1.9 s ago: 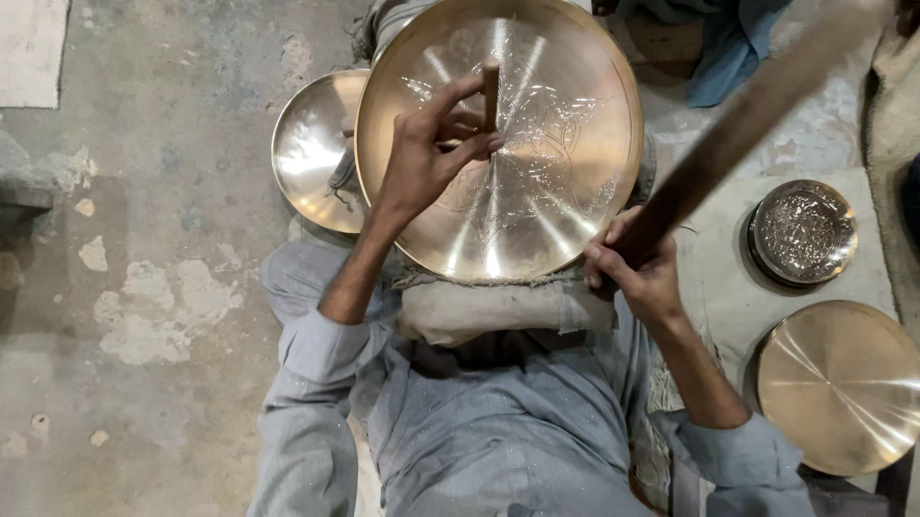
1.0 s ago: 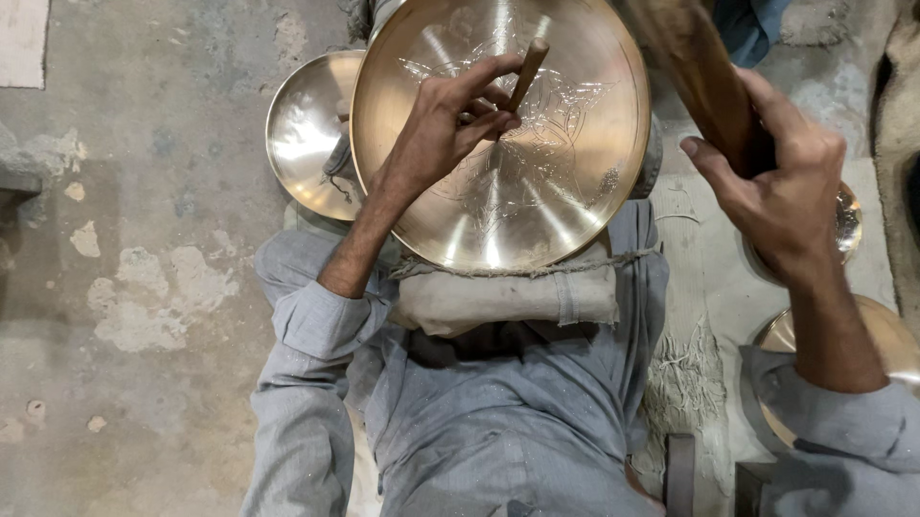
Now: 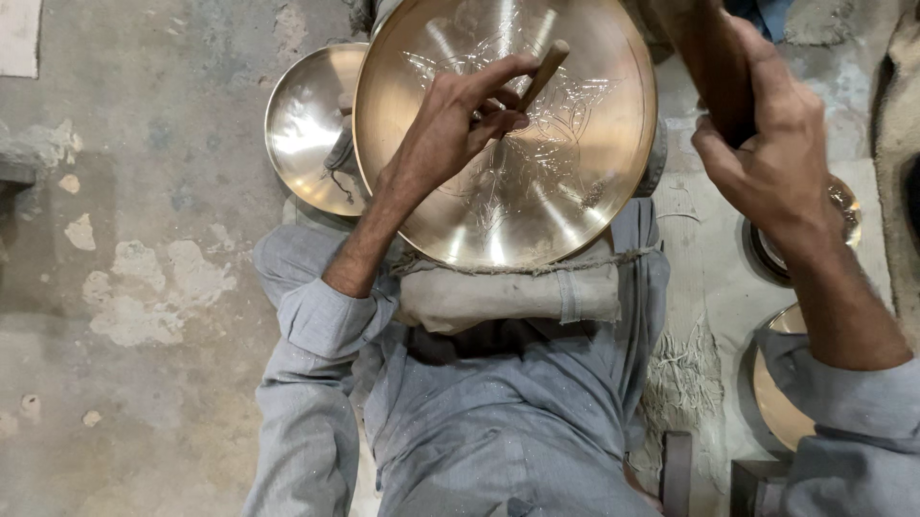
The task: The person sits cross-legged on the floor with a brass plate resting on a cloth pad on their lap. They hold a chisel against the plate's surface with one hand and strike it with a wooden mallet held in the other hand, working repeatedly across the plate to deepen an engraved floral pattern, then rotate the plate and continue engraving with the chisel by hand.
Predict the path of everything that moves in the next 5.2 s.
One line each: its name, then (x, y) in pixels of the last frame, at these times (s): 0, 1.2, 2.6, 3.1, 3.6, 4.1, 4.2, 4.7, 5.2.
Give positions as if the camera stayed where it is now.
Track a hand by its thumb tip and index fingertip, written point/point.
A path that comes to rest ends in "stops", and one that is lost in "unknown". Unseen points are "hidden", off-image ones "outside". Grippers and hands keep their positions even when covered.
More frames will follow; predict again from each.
slim engraving chisel: (535, 83) (527, 88) (521, 91) (517, 94) (508, 100) (504, 104) (506, 103) (491, 105) (511, 81)
long wooden mallet stick: (707, 50) (660, 43) (723, 41) (711, 36) (665, 41) (624, 38) (674, 44) (629, 50) (726, 49)
left hand: (520, 105)/(539, 61) (521, 111)/(536, 65) (510, 118)/(524, 70) (514, 122)/(519, 76) (513, 124)/(506, 74) (511, 126)/(507, 84) (509, 128)/(507, 87) (502, 112)/(492, 72) (515, 109)/(507, 57)
right hand: (711, 117)/(720, 32) (722, 99)/(702, 18) (697, 85)/outside (708, 89)/(703, 17) (714, 68)/outside (698, 56)/(671, 16) (666, 72)/(658, 31) (703, 87)/(679, 18) (698, 82)/(723, 22)

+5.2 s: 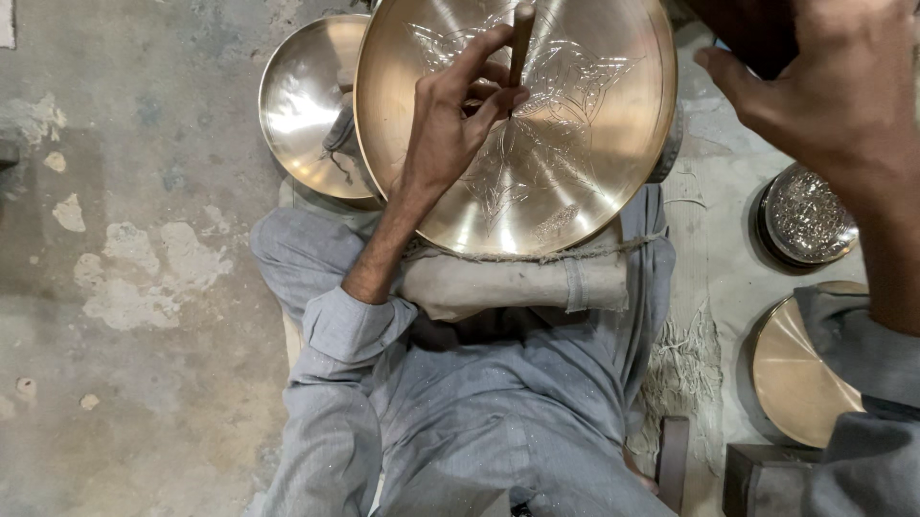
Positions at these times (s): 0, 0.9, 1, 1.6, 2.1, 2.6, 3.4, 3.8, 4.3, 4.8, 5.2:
slim engraving chisel: (517, 57) (515, 54) (515, 53) (518, 57) (520, 63) (519, 64) (526, 69) (529, 78) (532, 82) (539, 91) (538, 93)
long wooden mallet stick: (747, 26) (690, 11) (721, 21) (627, 16) (614, 21) (682, 33) (671, 40) (678, 45) (639, 46) (634, 64) (728, 68)
left hand: (521, 88)/(514, 31) (521, 84)/(515, 35) (522, 87)/(513, 34) (520, 91)/(514, 34) (517, 94)/(516, 39) (518, 99)/(513, 40) (519, 101)/(522, 54) (522, 106)/(530, 62) (520, 109)/(533, 67) (522, 112)/(542, 73) (520, 123)/(536, 73)
right hand: (715, 62)/outside (731, 41)/(744, 11) (725, 47)/(744, 2) (723, 50)/(708, 1) (723, 47)/(692, 4) (714, 76)/(706, 20) (705, 89)/(676, 27) (720, 72)/(715, 25) (725, 81)/(723, 49) (725, 117)/(717, 83) (704, 119)/(723, 67)

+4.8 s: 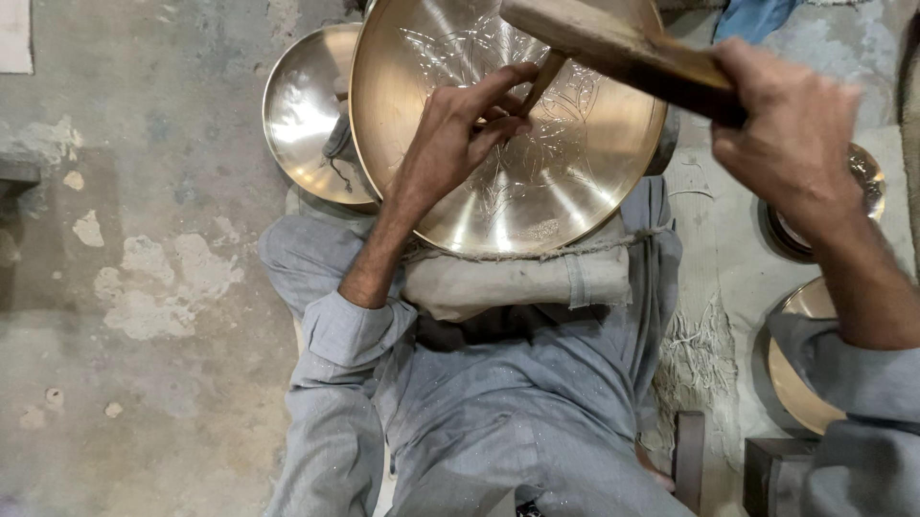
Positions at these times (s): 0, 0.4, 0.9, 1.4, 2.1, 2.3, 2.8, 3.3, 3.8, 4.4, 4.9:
slim engraving chisel: (538, 89) (536, 92) (500, 84) (516, 53) (532, 62) (533, 60) (541, 67) (539, 70) (528, 63) (543, 68) (558, 91)
long wooden mallet stick: (632, 57) (727, 58) (663, 72) (737, 123) (716, 57) (724, 52) (730, 56) (741, 58) (685, 59) (717, 63) (702, 95)
left hand: (521, 111)/(539, 71) (520, 122)/(533, 71) (503, 99)/(513, 64) (515, 90)/(511, 24) (516, 94)/(531, 40) (521, 92)/(532, 37) (522, 91)/(543, 41) (519, 96)/(540, 45) (521, 95)/(527, 41) (525, 95)/(545, 46) (535, 107)/(566, 70)
right hand: (728, 107)/(718, 73) (705, 110)/(722, 57) (731, 131)/(727, 98) (618, 232)/(632, 211) (728, 124)/(740, 29) (717, 107)/(731, 12) (705, 108)/(739, 14) (708, 107)/(740, 19) (720, 120)/(729, 38) (701, 109)/(725, 40) (680, 140)/(695, 121)

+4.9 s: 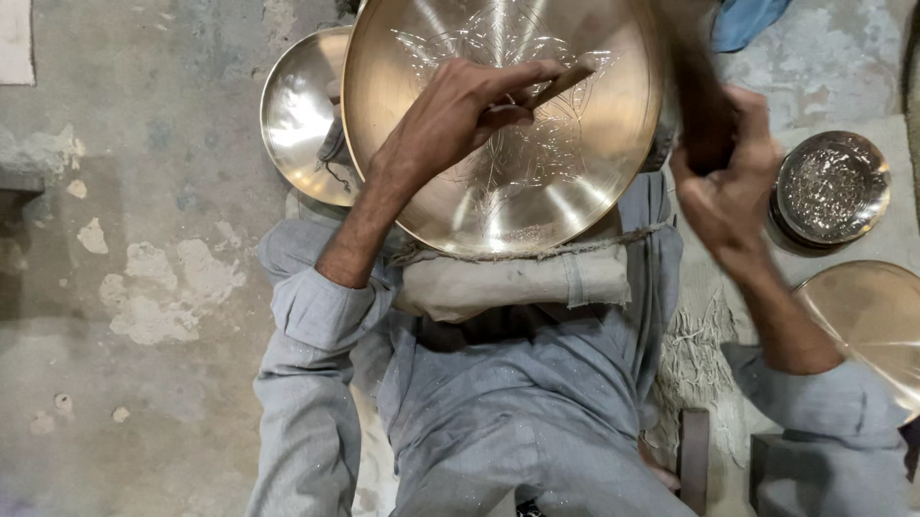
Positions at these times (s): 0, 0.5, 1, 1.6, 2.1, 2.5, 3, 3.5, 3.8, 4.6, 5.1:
slim engraving chisel: (553, 89) (533, 70) (533, 66) (551, 77) (559, 92) (546, 80) (534, 69) (551, 78) (557, 96) (529, 69) (541, 71)
long wooden mallet stick: (699, 89) (649, 77) (690, 57) (668, 62) (658, 74) (718, 88) (727, 68) (690, 75) (737, 88) (663, 84) (653, 63)
left hand: (530, 106)/(560, 67) (517, 92)/(539, 45) (521, 93)/(533, 47) (529, 102)/(555, 62) (532, 107)/(563, 70) (520, 105)/(545, 64) (522, 97)/(534, 49) (526, 104)/(550, 63) (527, 114)/(559, 74) (523, 102)/(530, 46) (524, 99)/(540, 55)
right hand: (678, 135)/(692, 116) (696, 150)/(705, 112) (714, 96)/(716, 42) (705, 122)/(718, 78) (701, 142)/(709, 104) (698, 147)/(704, 106) (714, 121)/(731, 88) (708, 138)/(723, 90) (690, 155)/(710, 120) (700, 177)/(713, 129) (726, 118)/(735, 71)

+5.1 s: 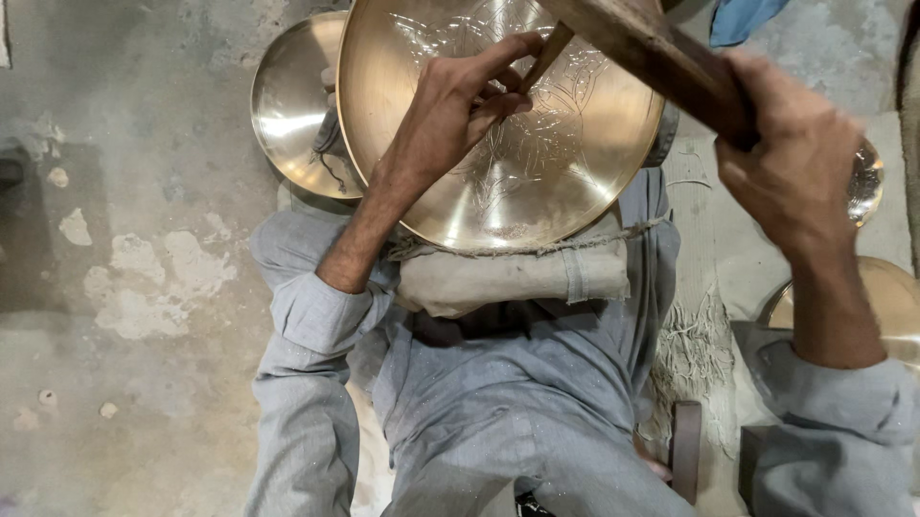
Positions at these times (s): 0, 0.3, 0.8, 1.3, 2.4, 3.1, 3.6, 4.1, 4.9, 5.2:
slim engraving chisel: (540, 62) (547, 66) (554, 82) (556, 91) (552, 72) (550, 85) (558, 92) (563, 110) (555, 80) (557, 84)
long wooden mallet stick: (654, 55) (674, 60) (653, 71) (658, 74) (658, 62) (759, 77) (763, 86) (733, 105) (659, 69) (677, 68)
left hand: (523, 90)/(541, 45) (527, 93)/(550, 44) (528, 103)/(558, 62) (529, 109)/(564, 74) (528, 98)/(549, 59) (529, 110)/(555, 57) (529, 115)/(559, 67) (529, 127)/(565, 90) (536, 106)/(556, 61) (537, 117)/(557, 68)
right hand: (726, 112)/(737, 64) (718, 110)/(732, 64) (699, 127)/(714, 97) (696, 142)/(708, 113) (718, 124)/(731, 90) (687, 149)/(722, 98) (689, 152)/(702, 139) (689, 164)/(721, 129) (728, 116)/(741, 86) (719, 122)/(735, 88)

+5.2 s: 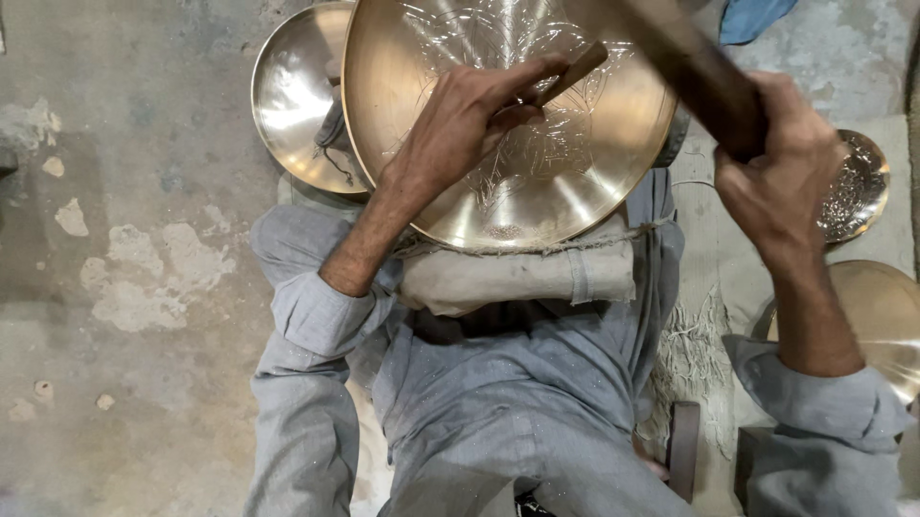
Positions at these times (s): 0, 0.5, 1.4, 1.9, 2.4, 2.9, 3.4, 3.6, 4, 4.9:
slim engraving chisel: (563, 80) (565, 93) (549, 79) (544, 79) (558, 85) (568, 116) (404, 71) (369, 128) (389, 123) (509, 35)
long wooden mallet stick: (686, 66) (669, 93) (762, 69) (716, 79) (691, 97) (700, 137) (731, 103) (675, 90) (735, 34) (795, 116)
left hand: (542, 114)/(564, 64) (537, 118)/(570, 75) (531, 107)/(549, 55) (525, 107)/(546, 55) (530, 111)/(559, 64) (535, 134)/(576, 99) (430, 110)/(400, 52) (392, 164)/(361, 102) (406, 160)/(382, 96) (519, 72)/outside
right hand: (726, 123)/(744, 88) (705, 155)/(733, 119) (715, 134)/(726, 109) (722, 150)/(740, 124) (697, 164)/(722, 129) (689, 182)/(708, 165) (652, 198)/(675, 178) (624, 189)/(648, 167) (657, 115)/(688, 83) (622, 198)/(637, 188)

